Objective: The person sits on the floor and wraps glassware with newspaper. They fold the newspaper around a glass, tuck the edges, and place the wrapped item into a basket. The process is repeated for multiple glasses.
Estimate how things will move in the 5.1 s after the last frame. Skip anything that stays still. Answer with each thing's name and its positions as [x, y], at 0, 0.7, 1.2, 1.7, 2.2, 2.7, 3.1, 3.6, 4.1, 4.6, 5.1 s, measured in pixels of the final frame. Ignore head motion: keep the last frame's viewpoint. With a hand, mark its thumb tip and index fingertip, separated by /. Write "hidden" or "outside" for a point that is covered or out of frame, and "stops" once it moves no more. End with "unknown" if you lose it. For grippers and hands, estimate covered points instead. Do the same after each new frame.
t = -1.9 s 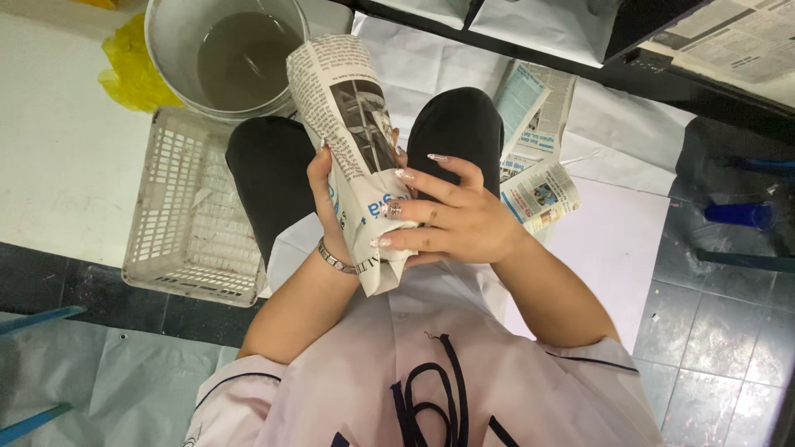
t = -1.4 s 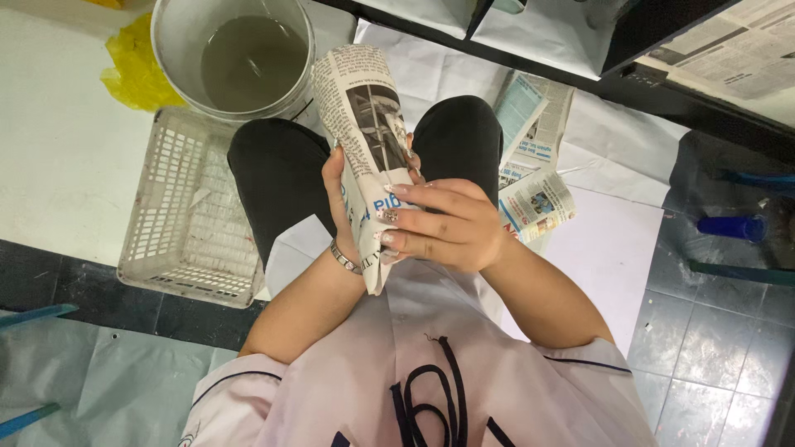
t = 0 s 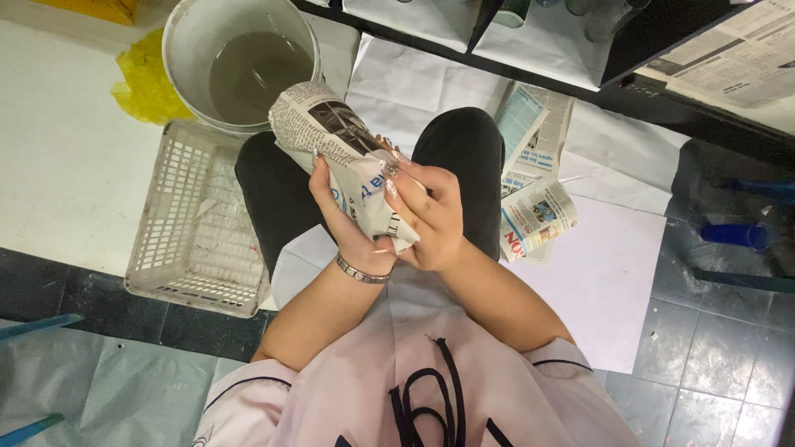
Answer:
tall glass wrapped in newspaper: [342, 155] [341, 157] [344, 157] [333, 159] [399, 226] [457, 287] [459, 290] [446, 335] [423, 252] [439, 235] [453, 261]
left hand: [314, 161]/[364, 144] [341, 167]/[390, 154] [349, 167]/[388, 160] [371, 175]/[367, 158] [433, 220]/[423, 190] [452, 258]/[433, 230] [443, 302]/[452, 235] [414, 349]/[464, 296] [425, 299]/[425, 234] [443, 272]/[420, 205] [434, 308]/[453, 247]
right hand: [378, 229]/[384, 186] [405, 222]/[411, 205] [413, 229]/[408, 193] [424, 189]/[414, 169] [445, 189]/[425, 164] [436, 199]/[399, 205] [429, 240]/[408, 238] [418, 256]/[400, 251] [440, 231]/[423, 217] [421, 280]/[432, 221] [492, 278]/[467, 225]

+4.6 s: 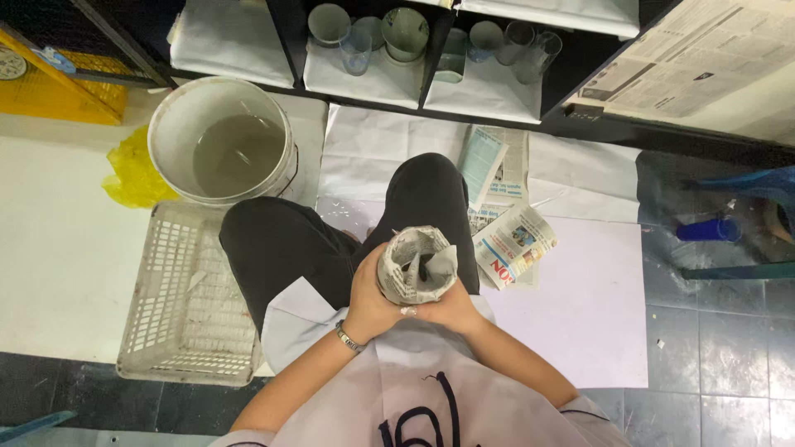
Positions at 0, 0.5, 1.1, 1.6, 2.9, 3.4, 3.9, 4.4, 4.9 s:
tall glass wrapped in newspaper: [416, 266] [432, 288] [432, 242] [455, 221] [473, 177] [465, 186] [371, 259] [274, 314] [255, 294]
left hand: [425, 300]/[395, 241] [423, 338]/[434, 276] [439, 287]/[414, 231] [445, 259]/[435, 196] [324, 270]/[317, 258] [322, 264]/[316, 255] [369, 312]/[320, 235] [295, 356]/[257, 317] [265, 319]/[240, 305]
right hand: [406, 311]/[409, 254] [464, 296]/[437, 252] [454, 277]/[484, 193] [447, 244]/[470, 186] [466, 194]/[501, 149] [455, 202]/[490, 156] [385, 281]/[368, 208] [290, 323]/[239, 256] [350, 209]/[340, 181]

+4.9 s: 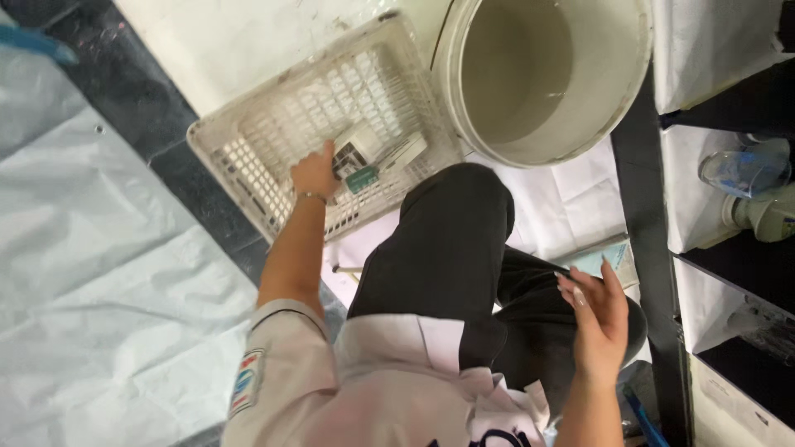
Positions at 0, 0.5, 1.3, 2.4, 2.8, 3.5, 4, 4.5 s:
tall glass wrapped in newspaper: [353, 150] [364, 139] [381, 143] [400, 165] hidden hidden hidden hidden
left hand: [336, 181]/[329, 141] [347, 160]/[343, 127] [375, 159]/[360, 125] [373, 209]/[378, 190] [434, 247]/[436, 218] [467, 273]/[474, 241] [469, 278]/[475, 248] [464, 273]/[473, 249]
right hand: [576, 297]/[602, 264] [587, 317]/[594, 293] [578, 325]/[580, 304] [582, 358]/[592, 335] [591, 370]/[604, 357] [585, 347]/[597, 335] [689, 359]/[721, 353] outside

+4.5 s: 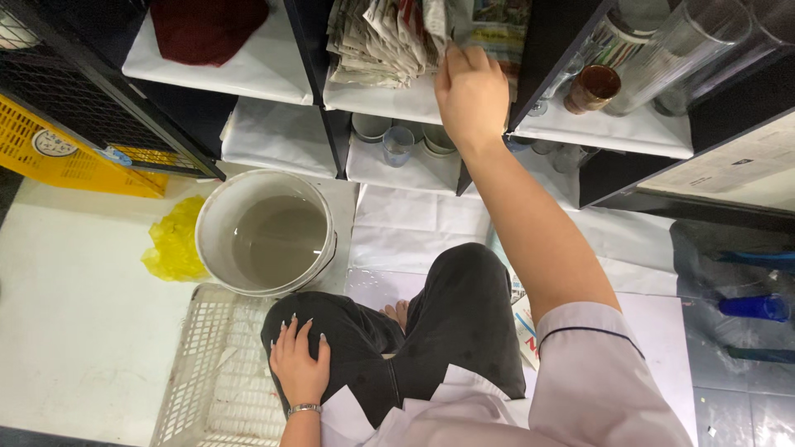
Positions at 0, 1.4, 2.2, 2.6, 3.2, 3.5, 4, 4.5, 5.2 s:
newspaper sheet with blue band: [434, 27] [421, 325] [424, 294] [406, 278] [438, 263] [440, 304] [443, 313] [446, 310] [433, 311]
left hand: [322, 339]/[309, 322] [404, 326]/[399, 326] [385, 308]/[389, 321] [379, 310]/[381, 303] [384, 322]/[390, 321] [373, 303]/[385, 306] [379, 321]/[389, 319] [389, 330]/[396, 323] [379, 338]/[385, 336]
right hand: [444, 67]/[450, 47] [445, 308]/[441, 299] [449, 317]/[449, 284] [458, 311]/[484, 284] [497, 284]/[492, 278] [501, 294]/[501, 306] [534, 248]/[537, 239] [550, 159]/[554, 151] [483, 166]/[502, 153]

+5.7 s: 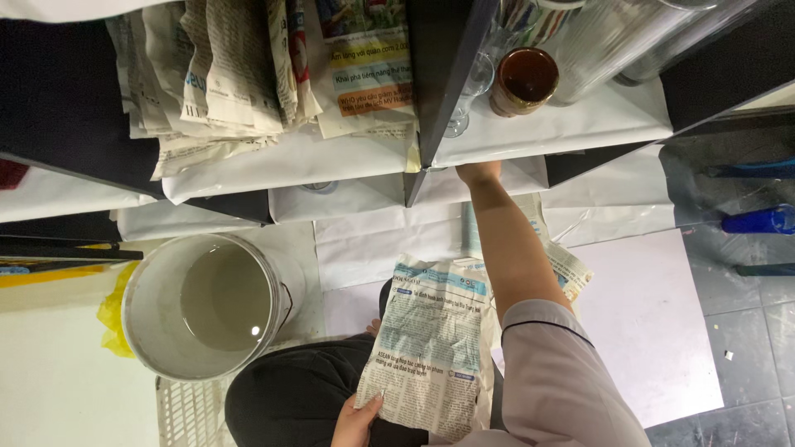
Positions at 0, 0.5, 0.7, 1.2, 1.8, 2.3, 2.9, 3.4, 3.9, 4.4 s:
newspaper sheet with blue band: [430, 348] [430, 343] [426, 336] [431, 331] [441, 339] [443, 347] [437, 341] [430, 335] [435, 344] [439, 325]
small white cup: hidden hidden [481, 164] [445, 360] [440, 379] [439, 373] [436, 377] [440, 384] [441, 383] [434, 381]
left hand: [378, 391]/[386, 384] [379, 388]/[385, 382] [375, 381]/[383, 374] [387, 374]/[395, 384] [401, 381]/[404, 369] [445, 427]/[432, 372] [422, 393]/[384, 384] [396, 394]/[349, 359] [436, 400]/[412, 360] [442, 385]/[435, 375]
right hand: [456, 145]/[467, 125] [467, 149]/[474, 143] [471, 171]/[479, 172] [463, 352]/[458, 343] [455, 372]/[453, 361] [456, 373]/[455, 361] [453, 375]/[451, 361] [462, 373]/[456, 362] [460, 377]/[454, 366] [487, 371]/[476, 350]

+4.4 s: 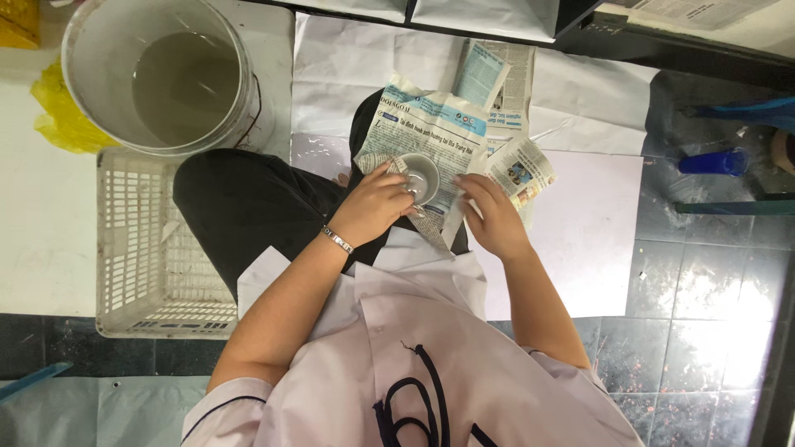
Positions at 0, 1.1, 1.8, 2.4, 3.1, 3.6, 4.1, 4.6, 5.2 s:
newspaper sheet with blue band: [425, 155] [425, 144] [421, 141] [421, 134] [404, 139] [401, 141] [395, 164] [395, 164] [396, 172]
left hand: [414, 214]/[409, 204] [414, 209]/[416, 193] [420, 211]/[416, 196] [409, 204]/[405, 198] [410, 210]/[410, 200] [415, 213]/[409, 207] [415, 212]/[410, 204] [417, 214]/[413, 204] [388, 185]/[360, 155]
right hand: [459, 212]/[455, 184] [423, 201]/[428, 189] [425, 190]/[428, 179] [432, 197]/[438, 180] [433, 188]/[418, 174] [419, 162]/[432, 122] [432, 171]/[416, 169] [418, 178]/[409, 147] [421, 177]/[410, 152]

